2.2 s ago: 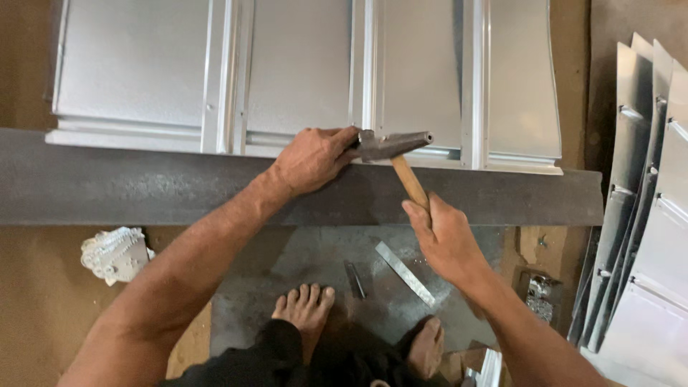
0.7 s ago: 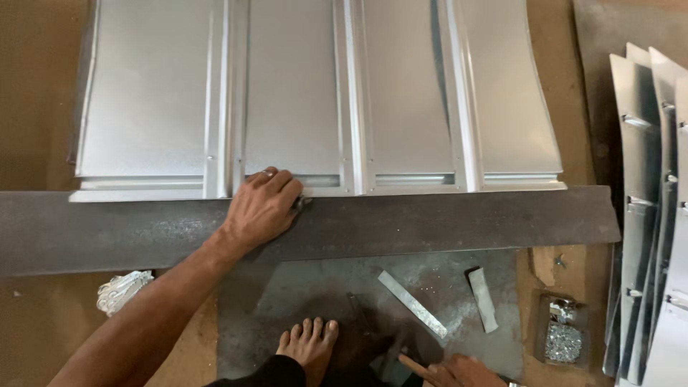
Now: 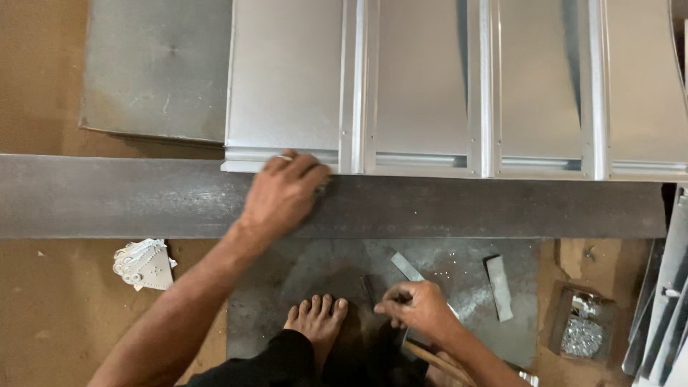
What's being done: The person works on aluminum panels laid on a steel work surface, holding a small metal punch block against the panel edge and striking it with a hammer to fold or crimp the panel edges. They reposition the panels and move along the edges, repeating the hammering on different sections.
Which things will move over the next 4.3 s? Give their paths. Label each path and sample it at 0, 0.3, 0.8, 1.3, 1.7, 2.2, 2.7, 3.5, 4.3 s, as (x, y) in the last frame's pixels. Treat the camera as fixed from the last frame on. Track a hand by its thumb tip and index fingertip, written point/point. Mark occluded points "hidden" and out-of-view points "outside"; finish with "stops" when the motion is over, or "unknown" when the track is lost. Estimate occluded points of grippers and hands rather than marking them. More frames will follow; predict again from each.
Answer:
wooden-handled hammer: (428, 356) (428, 356) (428, 356) (428, 356) (429, 343) (566, 203) (589, 121) (431, 309) (408, 294)
small steel punch block: (320, 188) (264, 176) (260, 164) (268, 173) (353, 125) (386, 158) (383, 145) (342, 130) (281, 164)
ribbed aluminum panel: (457, 81) (442, 100) (424, 105) (433, 100) (417, 85) (417, 85) (417, 85) (417, 85) (397, 102)
left hand: (318, 174)/(328, 168) (259, 172)/(262, 162) (255, 160)/(261, 146) (263, 174)/(265, 160) (357, 140)/(358, 122) (383, 174)/(383, 152) (381, 159)/(382, 141) (358, 133)/(344, 136) (288, 170)/(272, 155)
right hand: (379, 305)/(385, 306) (392, 242)/(393, 236) (367, 170)/(377, 167) (416, 288)/(429, 285) (463, 370)/(465, 353) (521, 257)/(512, 250) (548, 222)/(540, 227) (462, 333)/(470, 338) (366, 221)/(362, 218)

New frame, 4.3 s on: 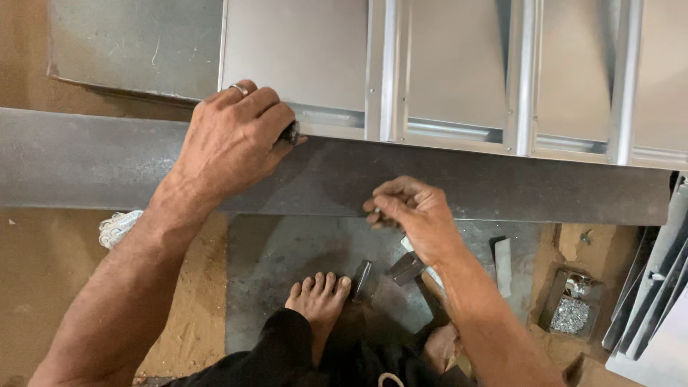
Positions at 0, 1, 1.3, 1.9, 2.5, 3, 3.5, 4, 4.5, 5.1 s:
wooden-handled hammer: (419, 275) (433, 286) (435, 280) (418, 167) hidden (432, 313) (497, 344) stops
small steel punch block: (290, 132) (286, 93) (375, 120) (370, 129) (372, 120) (364, 149) (280, 212) (41, 295) (309, 239) (338, 227)
ribbed aluminum panel: (457, 67) (457, 58) (457, 58) (457, 58) (457, 58) (476, 21) (396, 42) (319, 98) (321, 90) (304, 97)
left hand: (298, 140)/(281, 122) (309, 108)/(291, 106) (375, 132)/(374, 114) (369, 145)/(372, 118) (366, 139)/(361, 121) (359, 149)/(351, 137) (279, 203)/(288, 180) (324, 298)/(327, 271) (302, 281)/(290, 244) (336, 236)/(364, 222)
right hand: (378, 199)/(374, 196) (432, 297)/(444, 282) (456, 296)/(465, 287) (439, 208)/(459, 214) (661, 272)/(593, 231) (445, 307)/(457, 313) (548, 194)/(539, 209) (463, 329)/(458, 319) outside/(582, 386) (439, 328)/(429, 321)

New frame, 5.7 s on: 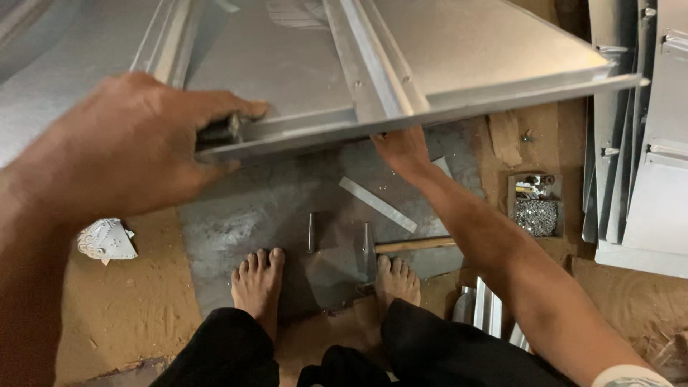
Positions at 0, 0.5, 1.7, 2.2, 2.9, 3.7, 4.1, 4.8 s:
wooden-handled hammer: (403, 246) (403, 246) (401, 126) (440, 94) (571, 85) (371, 285) stops
small steel punch block: (222, 130) (291, 233) (341, 88) (358, 97) (328, 88) (290, 177) (265, 235) (272, 231)
ribbed aluminum panel: (290, 54) (235, 125) (230, 131) (230, 131) (230, 131) (228, 132) (229, 123) (221, 126)
left hand: (226, 167)/(239, 126) (274, 218)/(302, 198) (351, 91)/(352, 81) (366, 107)/(367, 99) (331, 86)/(335, 86) (275, 231)/(294, 212) (265, 210)/(280, 199) (263, 204)/(291, 189)
right hand: (358, 121)/(366, 108) (424, 263)/(426, 234) (427, 160)/(433, 154) (459, 132)/(460, 136) (506, 130)/(490, 128) (418, 277)/(408, 273) (390, 231)/(397, 235) (368, 187)/(381, 185)

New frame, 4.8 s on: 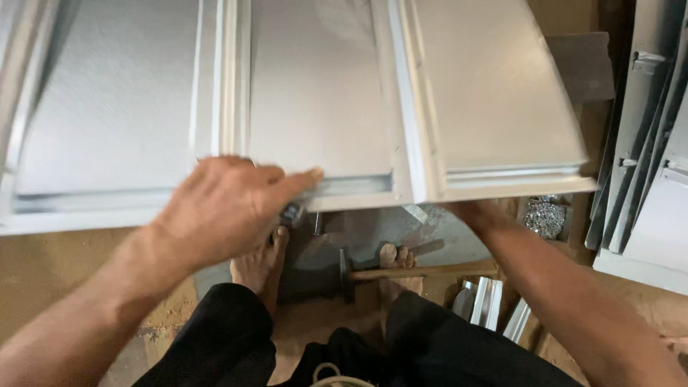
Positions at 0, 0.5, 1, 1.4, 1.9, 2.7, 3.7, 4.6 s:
wooden-handled hammer: (400, 273) (384, 266) (411, 115) (477, 58) (440, 95) (380, 279) (404, 278) (385, 274)
small steel punch block: (291, 213) (294, 216) (296, 218) (372, 71) (361, 72) (248, 107) hidden hidden
ribbed aluminum panel: (247, 91) (248, 105) (244, 98) (244, 98) (244, 98) (244, 98) (293, 91) (283, 102)
left hand: (284, 183)/(315, 169) (289, 205)/(313, 191) (309, 209)/(309, 195) (371, 93)/(369, 84) (366, 82)/(364, 78) (280, 112)/(264, 98) (280, 190)/(301, 177) (283, 207)/(306, 190)
right hand: (389, 174)/(400, 172) (422, 271)/(429, 263) (431, 158)/(444, 160) (488, 131)/(490, 144) (468, 162)/(472, 176) (409, 303)/(423, 310) (378, 221)/(379, 215) (419, 290)/(428, 281)

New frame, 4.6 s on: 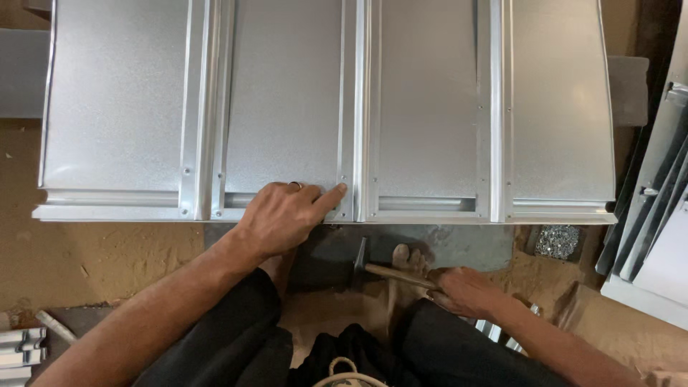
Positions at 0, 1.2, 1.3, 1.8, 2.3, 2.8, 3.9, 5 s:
wooden-handled hammer: (400, 276) (598, 55) (590, 71) outside (659, 176) (392, 277) (349, 273) (353, 109)
small steel punch block: hidden (367, 77) (374, 82) (371, 80) (327, 53) (324, 162) (295, 99) (292, 194)
ribbed aluminum panel: (333, 97) (323, 92) (323, 92) (323, 92) (323, 92) (323, 92) (341, 42) (321, 108)
left hand: (312, 199)/(336, 185) (376, 91)/(374, 75) (377, 94)/(375, 77) (375, 89)/(372, 78) (332, 52)/(335, 50) (341, 178)/(324, 163) (234, 87)/(224, 88) (306, 195)/(286, 198)
right hand: (429, 296)/(438, 288) (541, 145)/(531, 145) (514, 153)/(508, 155) (648, 171)/(592, 166) (630, 176)/(577, 156) (433, 294)/(437, 295) (342, 86)/(354, 87) (421, 154)/(433, 153)

